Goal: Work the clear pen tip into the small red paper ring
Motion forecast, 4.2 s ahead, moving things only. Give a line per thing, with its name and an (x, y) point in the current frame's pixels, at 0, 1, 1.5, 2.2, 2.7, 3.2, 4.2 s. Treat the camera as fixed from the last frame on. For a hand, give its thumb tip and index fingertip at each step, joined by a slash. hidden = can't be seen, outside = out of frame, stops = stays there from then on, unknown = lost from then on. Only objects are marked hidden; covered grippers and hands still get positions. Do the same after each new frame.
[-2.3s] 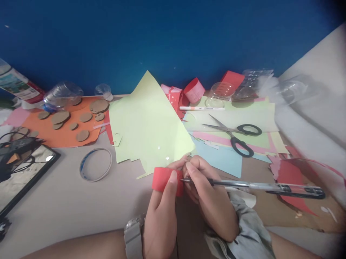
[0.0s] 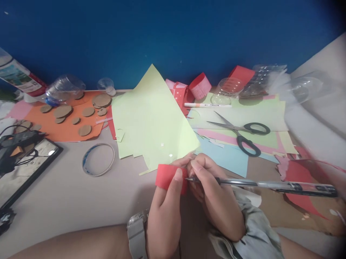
left hand: (183, 162)/(193, 160) (181, 163)/(190, 160) (181, 163)/(190, 159) (178, 163)/(186, 161) (179, 162)/(188, 160) stops

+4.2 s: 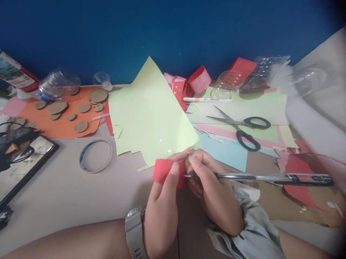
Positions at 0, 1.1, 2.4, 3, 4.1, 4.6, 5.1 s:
clear pen with black grip: (257, 178) (264, 185) (260, 185) (258, 187) (260, 190) (261, 190) (260, 184)
right hand: (183, 154)/(194, 176) (184, 154)/(191, 178) (184, 155)/(193, 181) (184, 156)/(193, 181) (183, 155)/(192, 181) (184, 157)/(193, 181) (181, 161)/(193, 184)

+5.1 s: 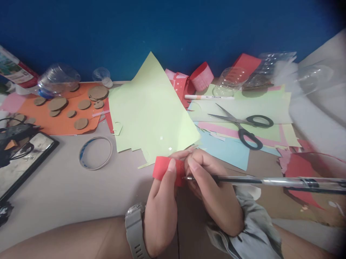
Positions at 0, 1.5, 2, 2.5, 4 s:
clear pen with black grip: (263, 182) (267, 196) (267, 187) (265, 187) (262, 189)

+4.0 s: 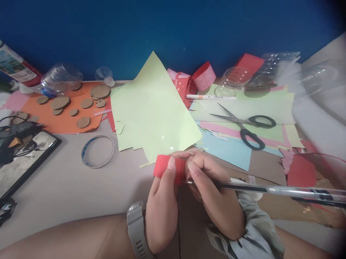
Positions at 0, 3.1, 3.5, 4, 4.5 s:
clear pen with black grip: (265, 189) (277, 201) (279, 199) (274, 202) (281, 191)
left hand: (171, 156)/(188, 154) (174, 156)/(189, 166) (176, 154)/(188, 165) (176, 155)/(188, 165) (171, 151)/(188, 155)
right hand: (185, 160)/(196, 185) (188, 160)/(197, 188) (188, 158)/(197, 186) (186, 159)/(195, 186) (190, 154)/(197, 182)

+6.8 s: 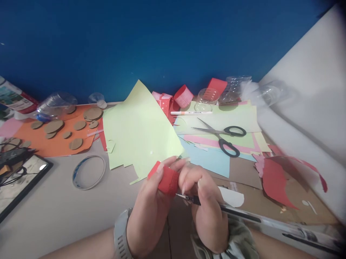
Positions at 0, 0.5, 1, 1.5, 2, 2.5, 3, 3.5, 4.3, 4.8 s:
small red paper ring: (165, 178) (161, 188) (160, 188) stops
clear pen with black grip: (257, 220) (245, 197) (248, 202) (247, 203) (245, 199) (243, 198) (241, 198) (243, 198) (241, 196) (244, 197)
left hand: (163, 158)/(177, 159) (160, 167)/(177, 166) (158, 169)/(172, 168) (159, 169)/(177, 167) (158, 169)/(176, 171) (159, 168)/(178, 170) (161, 169)/(179, 171) (159, 170)/(175, 169) (160, 168)/(177, 166) (158, 166)/(178, 165)
right hand: (204, 176)/(186, 202) (182, 156)/(182, 180) (176, 161)/(181, 184) stops

